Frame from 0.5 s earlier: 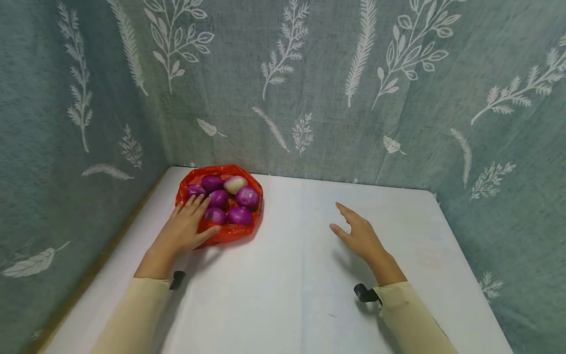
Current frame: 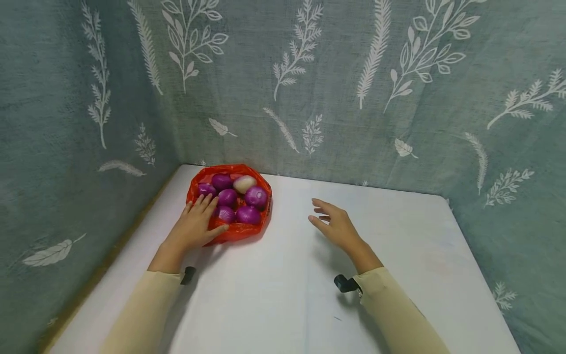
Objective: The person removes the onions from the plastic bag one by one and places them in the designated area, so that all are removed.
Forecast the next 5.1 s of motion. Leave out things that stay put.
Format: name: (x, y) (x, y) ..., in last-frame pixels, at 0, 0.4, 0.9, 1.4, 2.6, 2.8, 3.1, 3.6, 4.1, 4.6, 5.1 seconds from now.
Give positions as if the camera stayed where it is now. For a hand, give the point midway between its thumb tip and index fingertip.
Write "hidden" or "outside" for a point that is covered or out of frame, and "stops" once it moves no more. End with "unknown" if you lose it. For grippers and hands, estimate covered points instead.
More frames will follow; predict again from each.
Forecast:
purple onion: (249, 215) (249, 215) (249, 215) (249, 215) (249, 213) (251, 210) (262, 208) (291, 208) (313, 204) stops
right hand: (302, 208) (280, 205) (259, 206) (245, 206) (246, 209) (248, 207) (259, 206) (287, 206) (310, 203) stops

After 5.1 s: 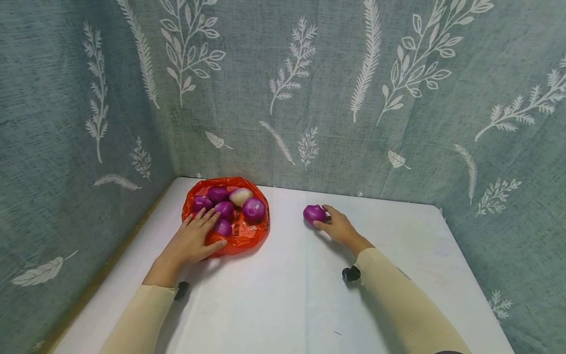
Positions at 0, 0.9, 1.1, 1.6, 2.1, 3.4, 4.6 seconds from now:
purple onion: (253, 210) (253, 210) (253, 210) (253, 210) (253, 209) (264, 225) (283, 222)
red plastic bag: (226, 216) (226, 216) (226, 216) (226, 216) (226, 216) (235, 227) (242, 225)
left hand: (217, 227) (217, 226) (218, 226) (215, 228) (215, 231) (221, 239) (222, 235)
right hand: (310, 213) (302, 197) (290, 197) (267, 202) (247, 205) (258, 223) (276, 222)

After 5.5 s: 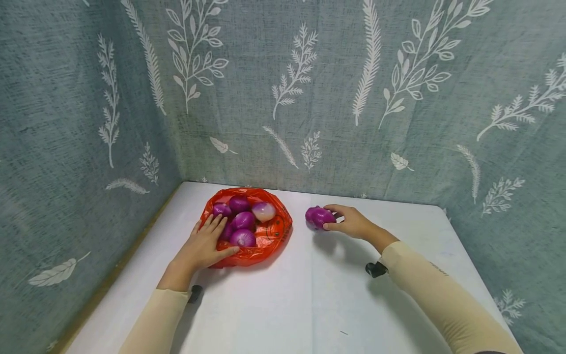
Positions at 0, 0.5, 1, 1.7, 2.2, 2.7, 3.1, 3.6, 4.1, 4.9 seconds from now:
purple onion: (324, 219) (339, 219) (351, 219) (348, 218) (348, 219) stops
right hand: (315, 217) (332, 216) (345, 217) (341, 216) (339, 217) (339, 216) (338, 217) (340, 218) (338, 211) (299, 214)

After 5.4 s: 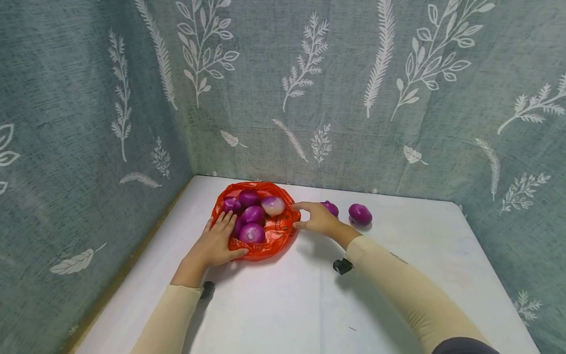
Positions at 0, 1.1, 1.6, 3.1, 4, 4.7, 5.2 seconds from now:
purple onion: (252, 234) (252, 234) (249, 234) (282, 223) (321, 212) (352, 206) (371, 204)
right hand: (285, 216) (249, 228) (243, 233) (279, 217) (318, 207) (349, 200) (369, 200)

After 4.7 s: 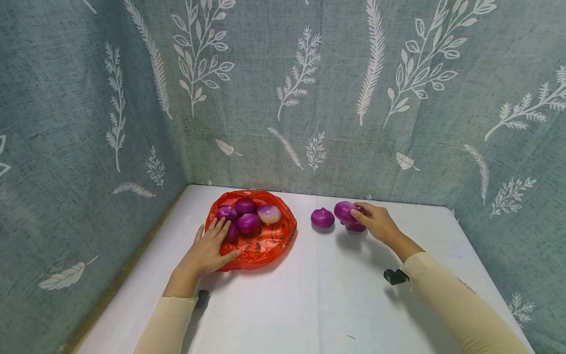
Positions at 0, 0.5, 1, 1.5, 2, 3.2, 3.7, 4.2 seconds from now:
purple onion: (348, 212) (366, 211) (380, 214) (384, 219) (385, 222) stops
right hand: (345, 207) (364, 206) (377, 210) (383, 214) (383, 216) (387, 217) (390, 210) (370, 198)

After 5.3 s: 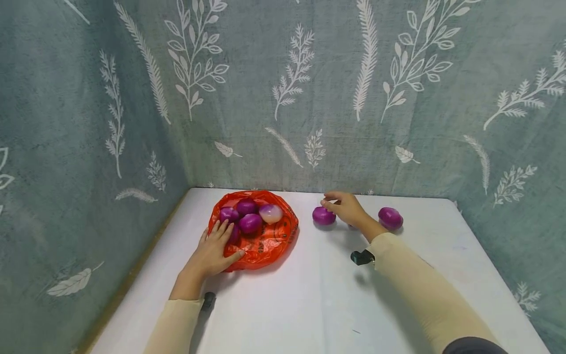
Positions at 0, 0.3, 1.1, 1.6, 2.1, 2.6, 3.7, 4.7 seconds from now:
white and purple onion: (271, 213) (271, 213) (270, 214) (274, 214) (274, 215) (278, 213) (348, 191) (394, 197)
red plastic bag: (254, 230) (254, 230) (254, 230) (257, 233) (261, 240) (263, 239) stops
right hand: (314, 199) (300, 203) (268, 205) (267, 209) (265, 212) (274, 207) (345, 185) (389, 190)

